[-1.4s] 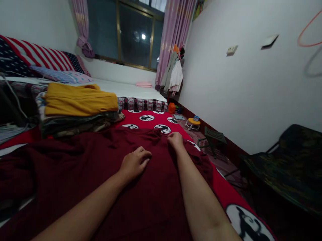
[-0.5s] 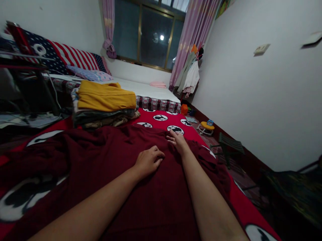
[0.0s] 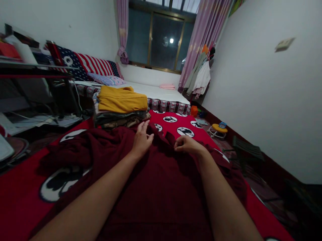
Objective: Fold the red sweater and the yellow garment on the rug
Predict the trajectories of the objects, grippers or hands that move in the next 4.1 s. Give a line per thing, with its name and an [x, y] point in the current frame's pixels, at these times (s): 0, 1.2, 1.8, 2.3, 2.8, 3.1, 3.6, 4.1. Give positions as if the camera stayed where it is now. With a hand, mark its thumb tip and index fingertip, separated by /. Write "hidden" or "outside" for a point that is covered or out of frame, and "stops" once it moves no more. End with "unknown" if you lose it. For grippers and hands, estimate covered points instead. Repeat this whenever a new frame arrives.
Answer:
dark red sweater: [158, 184] [156, 182] [157, 181] [155, 183] [153, 181] [148, 181] [146, 182] [148, 180]
left hand: [152, 134]/[150, 121] [157, 146]/[156, 137] [163, 146]/[163, 136] [156, 146]/[152, 135] [153, 143]/[150, 134] [152, 142]/[148, 134] [121, 155]/[127, 148] unknown
right hand: [175, 151]/[175, 150] [169, 141]/[169, 134] [167, 144]/[168, 136] [174, 144]/[175, 137] [156, 161]/[156, 150] [151, 151]/[153, 143] [155, 150]/[152, 148] [155, 150]/[152, 148]

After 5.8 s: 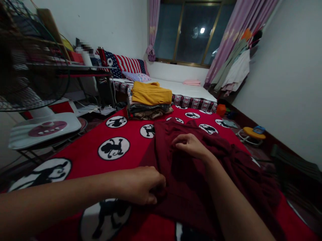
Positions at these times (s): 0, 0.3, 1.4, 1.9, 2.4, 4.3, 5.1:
dark red sweater: [194, 174] [194, 171] [176, 167] [178, 170] [191, 164] [190, 172] [185, 171]
left hand: [154, 202]/[160, 197] [157, 202]/[162, 193] [158, 135]/[158, 134] [156, 134]/[157, 134] [157, 134]/[157, 134] [168, 127]/[171, 126] [174, 142]/[168, 141]
right hand: [180, 144]/[174, 144] [187, 141]/[192, 133] [165, 120]/[167, 118] [167, 123]/[167, 120] [179, 174]/[163, 169] unknown

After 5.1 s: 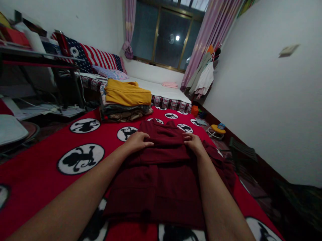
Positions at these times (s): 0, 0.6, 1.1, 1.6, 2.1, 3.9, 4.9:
dark red sweater: [166, 171] [165, 170] [170, 179] [167, 172] [164, 172] [180, 172] [166, 174]
left hand: [155, 144]/[149, 143] [155, 141]/[156, 134] [172, 164]/[179, 162] [158, 149]/[159, 142] [137, 128]/[136, 126] [173, 133]/[174, 128] [143, 125]/[142, 122]
right hand: [184, 143]/[181, 134] [180, 140]/[175, 135] [179, 136]/[177, 135] unknown

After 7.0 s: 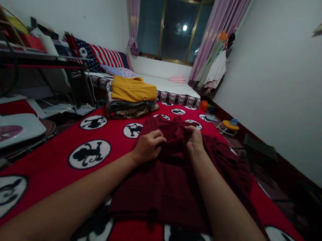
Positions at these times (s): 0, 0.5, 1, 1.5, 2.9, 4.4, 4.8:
left hand: [159, 146]/[167, 143] [169, 157]/[163, 154] [168, 146]/[160, 151] [160, 139]/[158, 139] [155, 130]/[157, 134] [167, 150]/[168, 137] [167, 150]/[169, 139]
right hand: [187, 127]/[188, 124] [181, 143]/[175, 135] [181, 139]/[179, 137] [184, 137]/[184, 137] [165, 135]/[164, 136] [167, 141]/[170, 132] [218, 157]/[223, 150]

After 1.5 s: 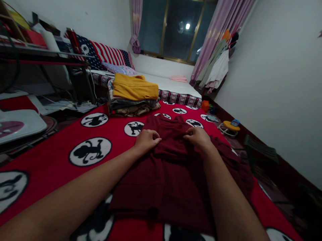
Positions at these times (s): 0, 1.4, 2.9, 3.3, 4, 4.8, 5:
dark red sweater: [172, 170] [172, 171] [174, 173] [178, 172] [174, 168] [164, 169] [161, 167]
left hand: [161, 138]/[159, 138] [156, 129]/[157, 133] [167, 150]/[169, 136] [168, 149]/[169, 138] [161, 132]/[160, 120] [164, 142]/[162, 132] [159, 135]/[159, 133]
right hand: [184, 136]/[185, 136] [166, 134]/[165, 135] [167, 140]/[170, 131] [219, 157]/[224, 150] [235, 111]/[232, 109] [203, 185]/[200, 181] [184, 230]/[176, 214]

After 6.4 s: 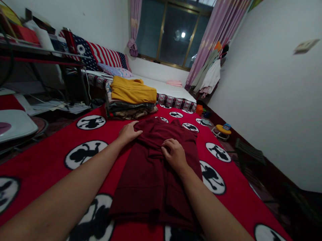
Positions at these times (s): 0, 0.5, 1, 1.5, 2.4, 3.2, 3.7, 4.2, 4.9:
dark red sweater: [157, 169] [159, 167] [160, 165] [158, 168] [154, 168] [163, 162] [159, 159] [153, 166] [155, 164]
left hand: [142, 130]/[138, 122] [118, 109]/[120, 108] [146, 133]/[146, 126] [137, 129]/[138, 128] [155, 150]/[165, 152] [176, 177]/[181, 170] [176, 178]/[181, 170] [165, 157]/[170, 155] [108, 106]/[105, 106]
right hand: [162, 147]/[161, 148] [194, 137]/[196, 135] [188, 133]/[187, 128] [175, 132]/[176, 126] [176, 182]/[177, 184] [188, 132]/[190, 134] [184, 130]/[187, 128] [162, 141]/[162, 134] [165, 135]/[165, 132]

